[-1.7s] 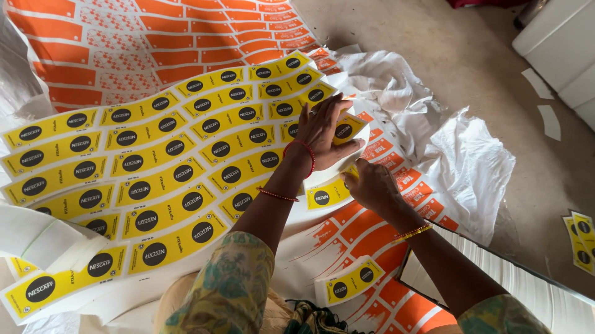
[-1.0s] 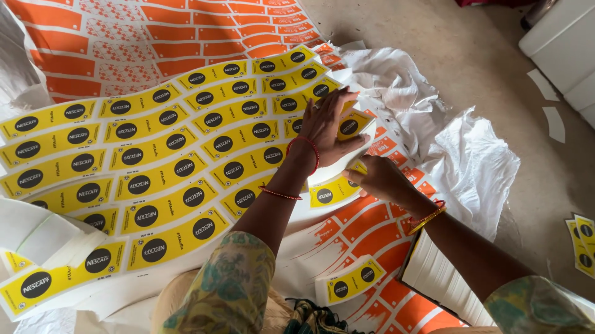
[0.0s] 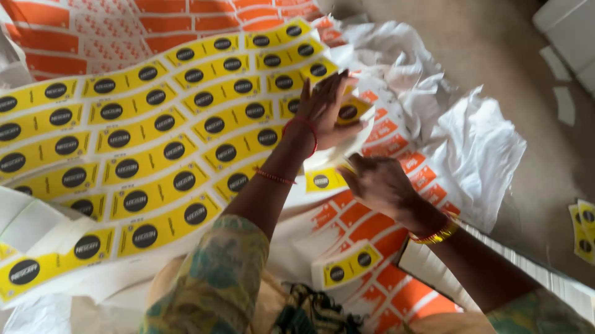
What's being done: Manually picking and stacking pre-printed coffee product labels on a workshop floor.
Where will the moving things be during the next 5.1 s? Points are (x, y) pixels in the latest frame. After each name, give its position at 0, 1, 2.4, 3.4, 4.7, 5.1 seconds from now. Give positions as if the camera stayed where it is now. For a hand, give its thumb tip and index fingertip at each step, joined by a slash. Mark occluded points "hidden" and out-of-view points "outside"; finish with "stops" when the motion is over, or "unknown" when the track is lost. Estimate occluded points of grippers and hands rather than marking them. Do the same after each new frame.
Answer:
thin bunch of yellow Nescafe labels: (333, 178) (355, 266) hidden hidden hidden hidden
thin bunch of yellow Nescafe labels: hidden (332, 181) (335, 182) (335, 185) (334, 186) (320, 189)
right hand: (346, 181)/(351, 175) (373, 251)/(371, 256) (344, 170)/(348, 172) (347, 172)/(350, 171) (344, 176)/(349, 178) (324, 182)/(329, 176)

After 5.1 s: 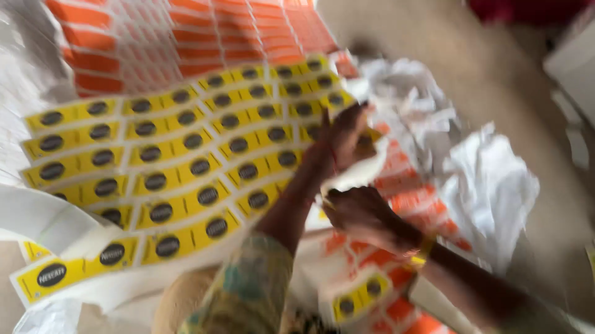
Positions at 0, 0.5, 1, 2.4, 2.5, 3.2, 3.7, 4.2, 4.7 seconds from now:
thin bunch of yellow Nescafe labels: (333, 202) (410, 259) hidden hidden hidden hidden hidden hidden hidden
thin bunch of yellow Nescafe labels: hidden (339, 202) (339, 202) (338, 203) (334, 206) (364, 285) hidden hidden hidden
right hand: (335, 196)/(341, 190) (421, 253)/(423, 248) (371, 235)/(385, 224) (342, 214)/(348, 206) (347, 218)/(348, 206) (383, 271)/(380, 266) (362, 209)/(371, 192) (347, 197)/(358, 195) (345, 198)/(357, 187)

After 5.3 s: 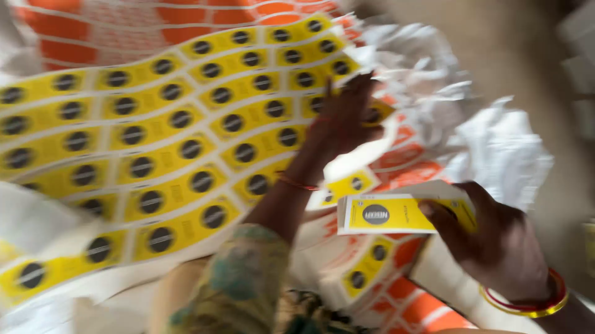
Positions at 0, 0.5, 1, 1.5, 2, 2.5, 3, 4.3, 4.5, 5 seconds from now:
stack of yellow Nescafe labels: (366, 267) (366, 267) (376, 272) (359, 264) (353, 277) outside outside outside outside outside
thin bunch of yellow Nescafe labels: (404, 213) (370, 270) hidden hidden hidden hidden hidden hidden hidden hidden
left hand: (384, 136)/(381, 85) (384, 137)/(383, 92) (389, 254)/(364, 231) (344, 255)/(344, 270) (327, 333)/(304, 269) outside/(174, 323) outside/(177, 306) outside outside outside
right hand: (421, 213)/(423, 196) (377, 257)/(381, 250) (373, 272)/(370, 280) (364, 278)/(363, 279) (350, 307)/(374, 263) outside/(178, 322) outside/(201, 315) unknown

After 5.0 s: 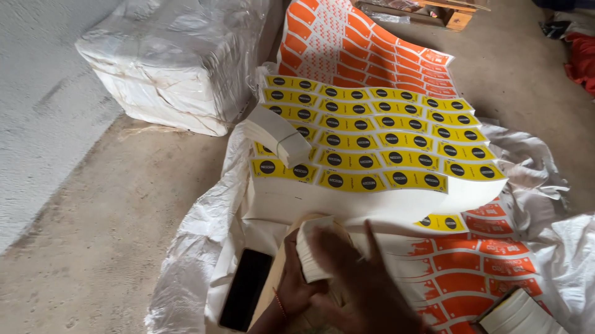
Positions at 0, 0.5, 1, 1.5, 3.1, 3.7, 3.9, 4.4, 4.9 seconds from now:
stack of yellow Nescafe labels: (318, 249) (331, 265) (332, 259) (330, 250) (322, 266) (308, 258) (324, 260) (331, 268) (322, 268)
left hand: (327, 278)/(308, 228) (329, 296)/(323, 232) (335, 289)/(319, 225) (326, 280)/(319, 221) (341, 287)/(304, 235) (322, 291)/(296, 234) (328, 289)/(306, 236) (322, 301)/(320, 236) (268, 301)/(243, 221)
right hand: (314, 301)/(321, 236) (328, 294)/(331, 233) (326, 288)/(333, 228) (325, 281)/(331, 221) unknown

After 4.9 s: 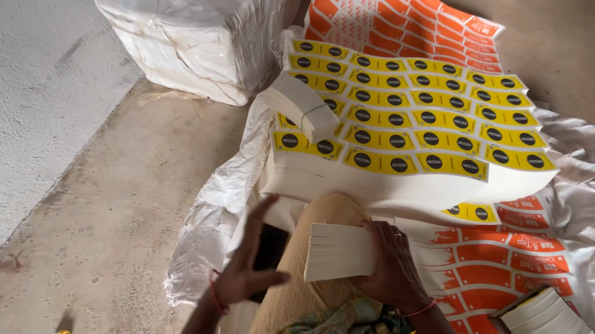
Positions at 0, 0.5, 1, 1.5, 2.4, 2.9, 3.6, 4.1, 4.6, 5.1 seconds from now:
stack of yellow Nescafe labels: (342, 251) (338, 255) (328, 242) (337, 246) (326, 248) (344, 238) (338, 254) (320, 260) (320, 262) (334, 258)
small stack of yellow Nescafe labels: hidden hidden hidden hidden hidden hidden hidden (351, 230) (449, 277) (467, 284)
left hand: (288, 280)/(266, 198) (359, 286)/(331, 221) (355, 271)/(321, 215) (357, 269)/(330, 218) (338, 280)/(325, 229) (339, 259)/(317, 230) (344, 252)/(313, 236) (343, 254)/(314, 239) (334, 259)/(316, 237) (342, 255)/(329, 242)
right hand: (348, 275)/(359, 220) (351, 281)/(370, 232) (337, 297)/(345, 256) (342, 297)/(342, 277) (353, 296)/(377, 223) (339, 278)/(374, 222) (351, 263)/(359, 231) (356, 254)/(374, 221) (454, 280)/(458, 277) (352, 317)/(363, 255)

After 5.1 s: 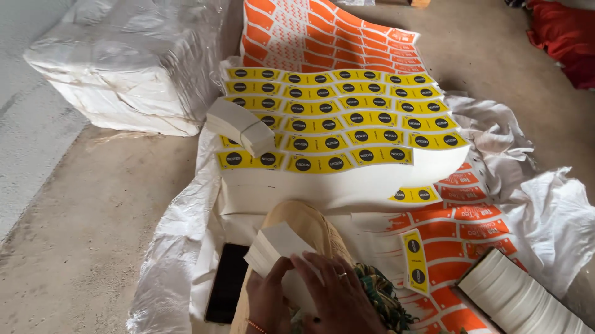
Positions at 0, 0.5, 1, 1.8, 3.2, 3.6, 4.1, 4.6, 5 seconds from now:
stack of yellow Nescafe labels: (284, 263) (300, 258) (299, 259) (270, 269) (271, 267) (272, 265) (305, 258) (294, 257) (293, 254)
left hand: (291, 257)/(281, 248) (291, 270)/(293, 229) (293, 275)/(291, 241) (282, 260)/(282, 245) (298, 270)/(281, 248) (298, 270)/(282, 247) (284, 270)/(283, 241) (297, 279)/(282, 246) (295, 275)/(281, 243)
right hand: (308, 314)/(306, 253) (299, 280)/(302, 240) (299, 277)/(303, 243) (275, 302)/(289, 252) (273, 317)/(284, 257) (277, 328)/(290, 262) (313, 275)/(303, 223) (297, 276)/(291, 242) (302, 271)/(293, 239)

